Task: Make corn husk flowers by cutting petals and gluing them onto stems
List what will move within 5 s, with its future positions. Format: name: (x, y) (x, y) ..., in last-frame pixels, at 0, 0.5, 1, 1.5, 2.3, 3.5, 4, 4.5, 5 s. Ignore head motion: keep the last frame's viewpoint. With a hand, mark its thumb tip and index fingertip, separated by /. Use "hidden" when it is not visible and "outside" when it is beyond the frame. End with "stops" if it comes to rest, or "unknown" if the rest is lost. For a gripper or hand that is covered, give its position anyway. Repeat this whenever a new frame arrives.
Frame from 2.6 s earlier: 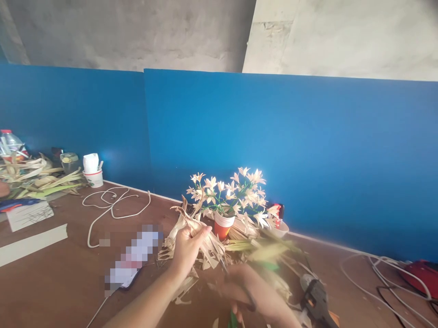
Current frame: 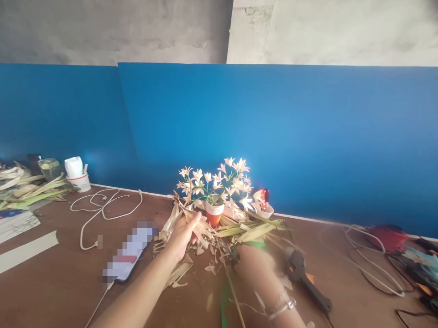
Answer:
dried corn husk with cut edges: (198, 228) (198, 241) (189, 238) (191, 239) (189, 238) (189, 238) (183, 232) stops
left hand: (203, 213)/(206, 221) (207, 245)/(207, 235) (201, 246)/(201, 237) (201, 245)/(200, 237) (201, 240)/(199, 235) (192, 241)/(191, 237) (206, 254)/(213, 254) (200, 248)/(202, 257) (203, 241)/(204, 233)
right hand: (242, 266)/(239, 263) (238, 263)/(239, 249) (240, 261)/(238, 250) (241, 260)/(237, 256) (217, 258)/(215, 259) (215, 246)/(220, 255) (220, 256)/(214, 261) (219, 254)/(216, 259) (227, 240)/(221, 245)

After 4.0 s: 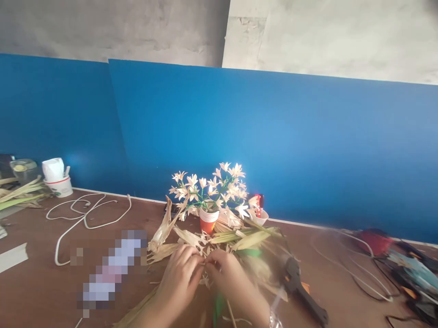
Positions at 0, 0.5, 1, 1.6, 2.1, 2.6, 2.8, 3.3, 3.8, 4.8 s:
thin wooden stick: (231, 313) (231, 313) (231, 313) (231, 313) (220, 273) (213, 243) (205, 257) (203, 251) (203, 247) (217, 261)
small corn husk petal: hidden hidden hidden (206, 240) (200, 240) (200, 241) (200, 251) (199, 247) (199, 246) hidden
left hand: (200, 266)/(207, 266) (193, 259)/(196, 269) (196, 251)/(198, 242) (207, 239)/(207, 241) (200, 243)/(199, 250) (202, 245)/(201, 253) (208, 253)/(207, 260) (202, 252)/(202, 263) (201, 251)/(199, 264) (199, 264)/(203, 277)
right hand: (214, 268)/(208, 273) (214, 265)/(211, 271) (223, 250)/(216, 255) (226, 263)/(222, 270) (225, 274)/(223, 278) (226, 250)/(221, 239) (207, 260)/(200, 249) (205, 260)/(198, 247) (223, 267)/(208, 240) (221, 277)/(226, 275)

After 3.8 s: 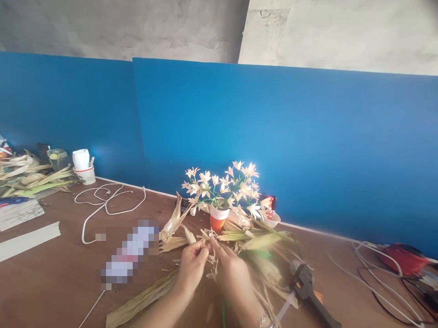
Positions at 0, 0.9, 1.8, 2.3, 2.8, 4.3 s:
thin wooden stick: (211, 242) (226, 257) (233, 264) (233, 260) (214, 254) (233, 251)
left hand: (210, 246)/(207, 258) (207, 258)/(211, 271) (214, 251)/(216, 259) (215, 253)/(214, 260) (212, 246)/(213, 253) (210, 253)/(218, 255)
right hand: (230, 264)/(216, 236) (228, 273)/(234, 272) (217, 255)/(223, 263) (215, 249)/(220, 254) (214, 255)/(208, 243) (219, 245)/(229, 261)

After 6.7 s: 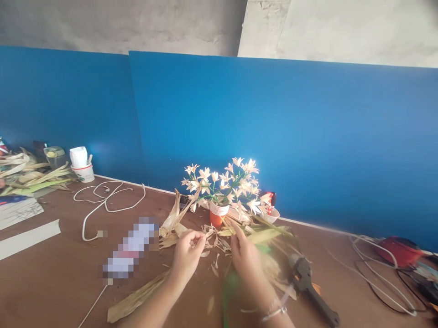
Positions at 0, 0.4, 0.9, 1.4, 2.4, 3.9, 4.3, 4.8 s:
thin wooden stick: (233, 236) (218, 260) (226, 249) (225, 250) (219, 239) (209, 240) (207, 237) (210, 246)
left hand: (204, 237)/(205, 243) (198, 252)/(202, 258) (208, 249)/(218, 251) (208, 248)/(217, 252) (212, 241)/(213, 249) (203, 240)/(204, 248) (205, 240)/(205, 250) (203, 237)/(205, 244)
right hand: (234, 241)/(227, 231) (222, 277)/(226, 279) (220, 260)/(230, 266) (221, 255)/(231, 261) (221, 238)/(214, 236) (215, 252)/(203, 238) (222, 263)/(205, 237) (213, 249)/(208, 232)

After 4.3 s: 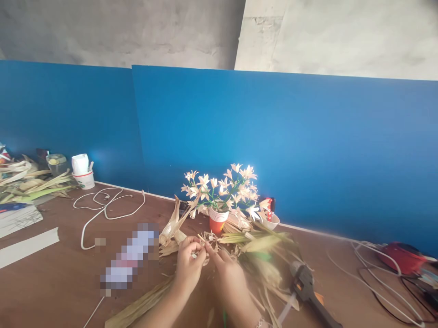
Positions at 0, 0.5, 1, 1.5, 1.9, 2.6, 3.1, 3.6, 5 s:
thin wooden stick: (207, 244) (210, 254) (228, 239) (210, 247) (227, 243) (230, 243) (210, 244) (200, 239) (216, 286)
left hand: (205, 247)/(205, 258) (203, 245)/(205, 252) (201, 253)/(204, 260) (196, 265)/(204, 265) (207, 251)/(211, 251) (209, 252)/(209, 247) (201, 237)/(203, 241) (202, 237)/(199, 249) (203, 261)/(204, 268)
right hand: (223, 272)/(205, 244) (213, 257)/(208, 239) (231, 253)/(224, 241) (221, 253)/(215, 255) (213, 242)/(212, 249) (218, 244)/(221, 250) (210, 246)/(204, 236) (211, 266)/(198, 239) (218, 304)/(215, 306)

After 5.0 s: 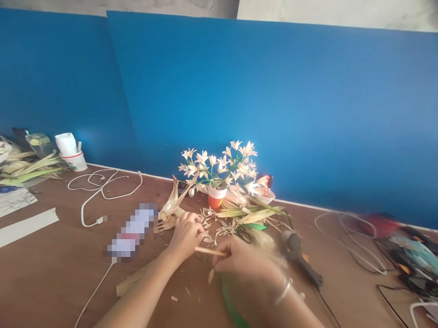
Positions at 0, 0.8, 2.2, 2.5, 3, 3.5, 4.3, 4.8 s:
thin wooden stick: (216, 252) (223, 223) (207, 219) (202, 216) (203, 218) (210, 223) (222, 212) (235, 235)
small corn husk petal: hidden (211, 222) (206, 218) (203, 216) (205, 217) (206, 218) (205, 213) hidden
left hand: (202, 233)/(204, 239) (206, 229)/(211, 234) (206, 218)/(207, 226) (205, 216)/(205, 226) (207, 217)/(204, 229) (206, 217)/(206, 224) (203, 217)/(204, 223) (203, 234)/(206, 238)
right hand: (217, 266)/(215, 268) (215, 233)/(218, 233) (212, 226)/(202, 215) (216, 233)/(201, 215) (214, 233)/(202, 218) (212, 227)/(205, 213) (233, 225)/(220, 209) (251, 249)/(245, 248)

